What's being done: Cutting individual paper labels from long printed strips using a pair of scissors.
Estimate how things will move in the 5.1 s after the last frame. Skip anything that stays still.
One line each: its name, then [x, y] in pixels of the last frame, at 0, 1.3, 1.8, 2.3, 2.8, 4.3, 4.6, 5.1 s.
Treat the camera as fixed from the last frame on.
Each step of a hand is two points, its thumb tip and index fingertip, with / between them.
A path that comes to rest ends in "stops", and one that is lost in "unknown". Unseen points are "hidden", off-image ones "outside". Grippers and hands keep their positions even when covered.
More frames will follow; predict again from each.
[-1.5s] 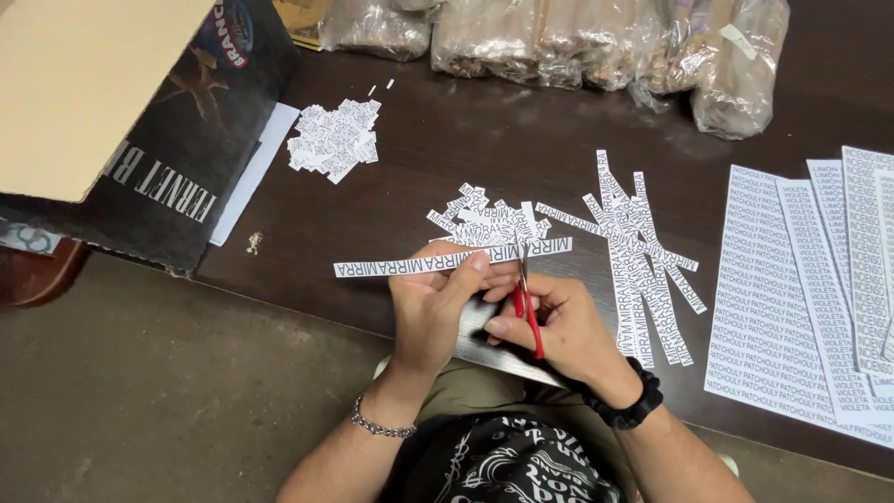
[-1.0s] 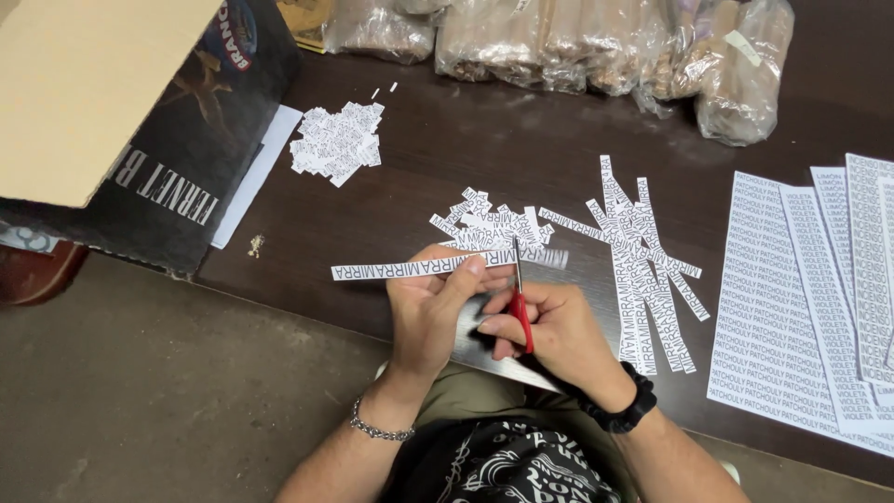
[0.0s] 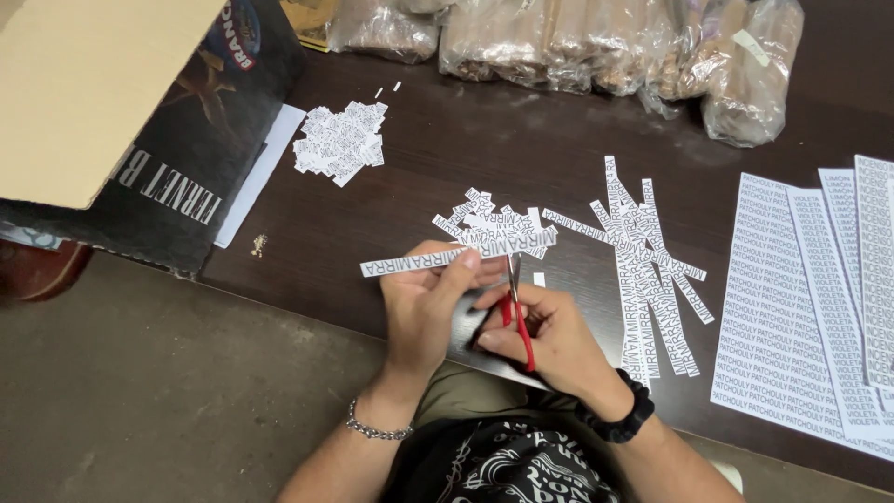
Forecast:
red-handled scissors: [514, 307] [595, 260] [512, 311] [516, 311] [538, 299] [516, 305] [548, 300] [829, 455]
MIRRA paper strip: [458, 256] [477, 272] [487, 270] [490, 273] [466, 277] [492, 269] [486, 254] hidden
left hand: [483, 252]/[485, 260] [482, 274]/[482, 285] [494, 274]/[500, 281] [497, 276]/[505, 286] [487, 285]/[493, 287] [500, 273]/[506, 280] [495, 259]/[489, 277] [577, 294]/[565, 286]
right hand: [478, 344]/[477, 306] [531, 272]/[549, 245] [481, 349]/[480, 317] [476, 346]/[481, 337] [487, 319]/[490, 300] [476, 330]/[478, 323] [560, 298]/[502, 328] outside/[761, 476]

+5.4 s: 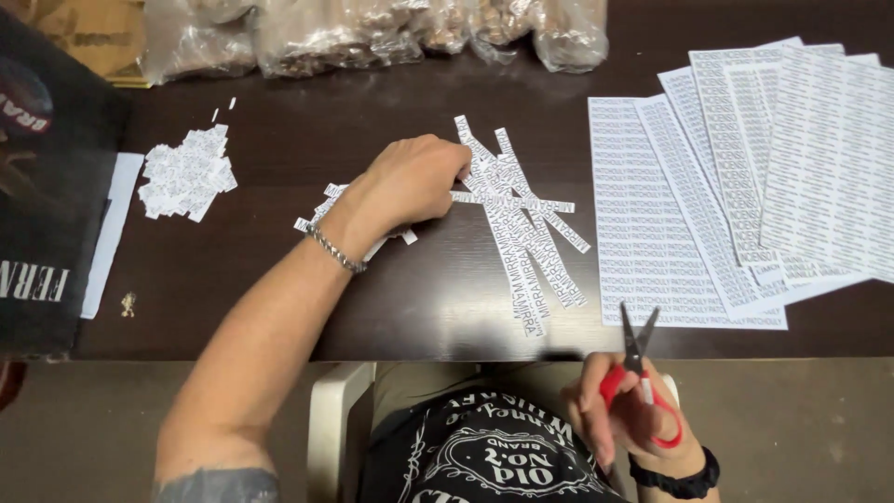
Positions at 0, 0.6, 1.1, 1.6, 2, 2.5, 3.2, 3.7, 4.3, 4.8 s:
red-handled scissors: [634, 372] [601, 274] [551, 233] [392, 286] [369, 291] [387, 276] [379, 292] [368, 290] [419, 232] [373, 298]
MIRRA paper strip: [492, 198] [501, 128] [380, 285] [285, 275] [290, 276] [268, 287] [276, 263] [304, 269] [310, 285] [304, 255]
left hand: [425, 182]/[446, 187] [498, 160]/[493, 146] [442, 272]/[437, 272] [330, 247]/[341, 255] [331, 253]/[335, 264] [331, 256]/[341, 262] [285, 258]/[300, 256] [310, 265]/[320, 267] [330, 273]/[340, 278] [301, 259]/[317, 264]
right hand: [658, 420]/[586, 407] [532, 293]/[550, 252] [482, 243]/[506, 219] [367, 328]/[370, 306] [335, 328]/[345, 322] [341, 295]/[350, 283] [356, 337]/[350, 301] [339, 333]/[349, 327] [365, 267]/[380, 232] [350, 345]/[347, 312]

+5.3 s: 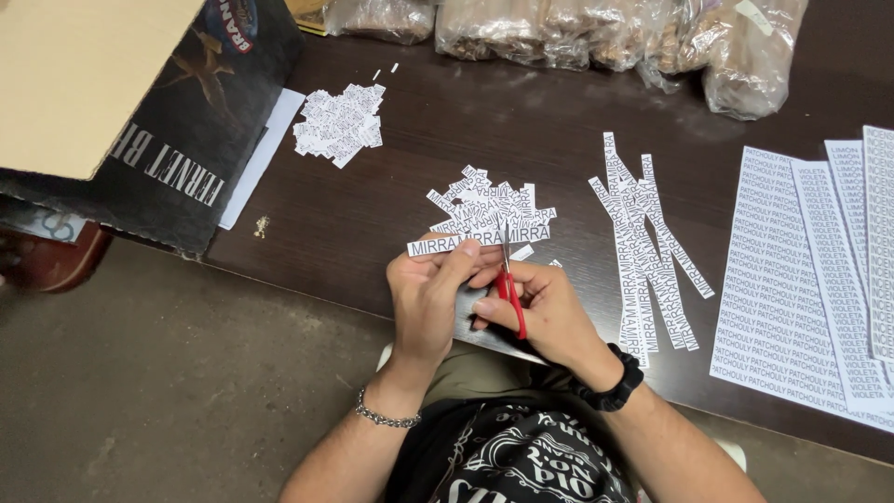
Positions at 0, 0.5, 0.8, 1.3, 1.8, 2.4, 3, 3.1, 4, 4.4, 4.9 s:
red-handled scissors: [506, 279] [533, 256] [547, 263] [548, 267] [544, 265] [592, 237] [512, 275] [513, 273] [620, 319] [753, 399] [768, 433]
MIRRA paper strip: [478, 240] [522, 207] [542, 213] [527, 217] [502, 222] [502, 242] [507, 231] [509, 232] hidden hidden hidden
left hand: [478, 240]/[481, 252] [488, 241]/[487, 251] [470, 218]/[465, 222] [502, 214]/[507, 221] [504, 220]/[505, 231] [505, 240]/[507, 247] [496, 230]/[501, 241] [490, 234]/[496, 249] [511, 267]/[490, 284] [614, 269]/[614, 251] [670, 260]/[676, 271]
right hand: [471, 309]/[470, 297] [486, 276]/[487, 271] [498, 283]/[499, 278] [504, 287]/[505, 282] [500, 287]/[503, 284] [531, 247]/[551, 223] [478, 304]/[477, 287] [471, 303]/[475, 293] [666, 323]/[596, 366] [799, 441]/[695, 427] [810, 469]/[713, 458]

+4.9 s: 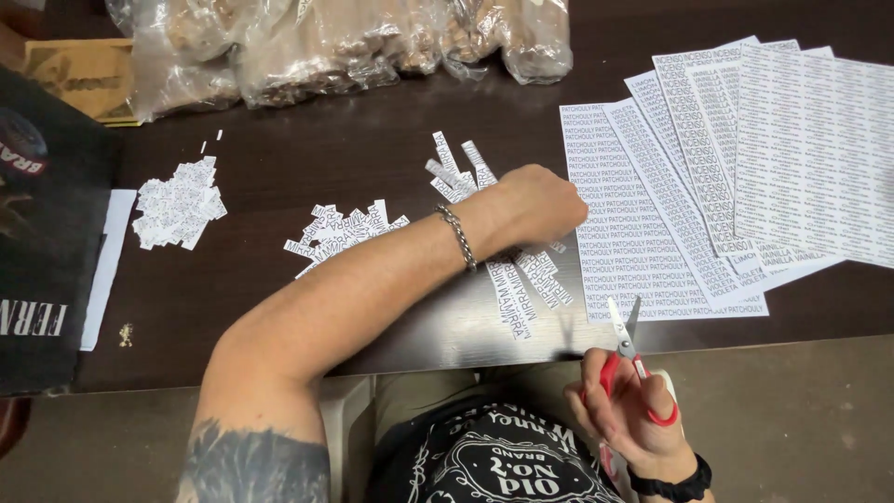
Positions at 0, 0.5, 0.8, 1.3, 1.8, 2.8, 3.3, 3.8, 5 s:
red-handled scissors: [626, 358] [610, 271] [509, 264] [449, 260] [392, 304] [423, 252] [405, 285] [386, 308] [423, 248]
MIRRA paper strip: [566, 224] [510, 267] [392, 263] [363, 292] [271, 289] [277, 310] [266, 284] [310, 288] [312, 307]
left hand: [531, 224]/[541, 232] [518, 259]/[512, 260] [344, 256]/[343, 257] [364, 289]/[365, 284] [292, 263]/[311, 267] [334, 272]/[342, 281] [273, 271]/[290, 276] [316, 278]/[328, 284] [337, 292]/[343, 298]
right hand: [658, 380]/[595, 398] [536, 286]/[557, 227] [448, 282]/[461, 265] [402, 289]/[409, 273] [371, 358]/[368, 324] [374, 283]/[384, 256] [377, 332]/[374, 299] [363, 351]/[362, 328] [375, 285]/[383, 247]

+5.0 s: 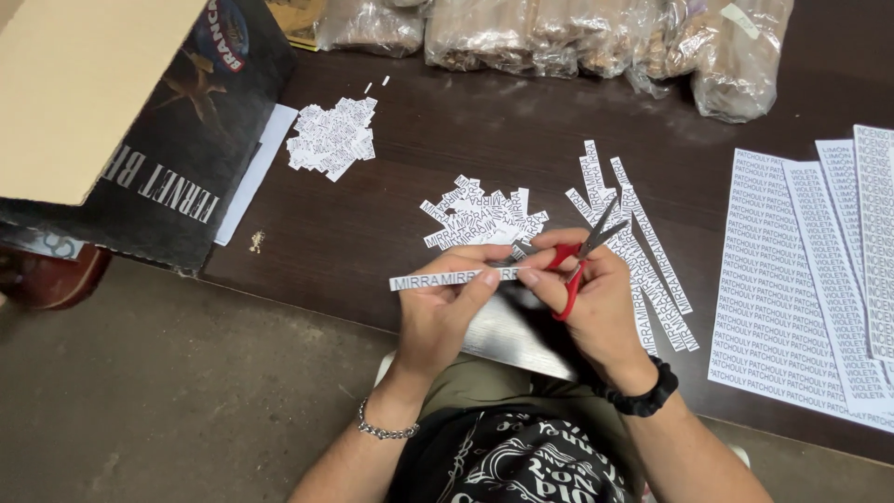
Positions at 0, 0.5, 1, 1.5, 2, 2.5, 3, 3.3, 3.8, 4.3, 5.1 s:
red-handled scissors: [580, 256] [516, 306] [517, 302] [536, 291] [596, 252] [512, 301] [509, 300] [510, 286] [753, 353] [795, 403] [845, 422]
MIRRA paper strip: [458, 278] [470, 246] [488, 263] [458, 266] [484, 257] [505, 259] [504, 260] [480, 246] hidden hidden hidden
MIRRA paper strip: [650, 235] [650, 235] [650, 235] [650, 235] [650, 235] [650, 235] [650, 235] [650, 235] [650, 235] [650, 235] [660, 190]
left hand: [499, 273]/[499, 280] [484, 249]/[490, 255] [509, 258]/[514, 271] [496, 263]/[500, 265] [468, 260]/[475, 271] [494, 262]/[499, 272] [493, 261]/[499, 270] [487, 246]/[488, 271] [569, 353]/[567, 297] [614, 336]/[623, 293] [675, 241]/[664, 246]
right hand: [521, 276]/[534, 242] [479, 350]/[479, 307] [478, 331]/[489, 324] [494, 312]/[493, 290] [538, 267]/[549, 236] [475, 330]/[480, 320] [466, 330]/[472, 319] [524, 284]/[482, 314] [810, 392]/[705, 393] [844, 451]/[728, 432] [861, 442]/[756, 462]

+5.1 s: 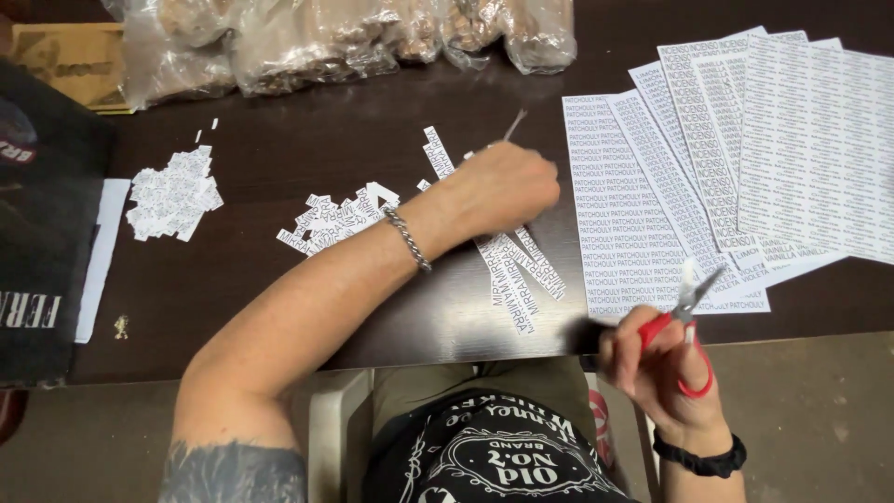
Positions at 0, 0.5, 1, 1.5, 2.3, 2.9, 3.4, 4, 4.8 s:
red-handled scissors: [680, 319] [572, 252] [516, 240] [405, 293] [391, 292] [431, 231] [382, 297] [370, 292] [434, 230]
MIRRA paper strip: [503, 151] [489, 242] [349, 269] [309, 273] [321, 276] [298, 292] [283, 269] [308, 276] [320, 287]
left hand: [531, 194]/[525, 202] [495, 243]/[496, 252] [380, 300]/[381, 288] [339, 260]/[356, 263] [351, 273]/[361, 276] [346, 271]/[357, 275] [298, 255]/[313, 259] [324, 262]/[338, 271] [348, 278]/[352, 276]
right hand: [689, 334]/[628, 379] [504, 272]/[522, 230] [449, 266]/[464, 250] [379, 346]/[380, 312] [358, 341]/[364, 317] [380, 265]/[394, 232] [362, 349]/[354, 308] [340, 335]/[343, 322] [385, 263]/[396, 227]

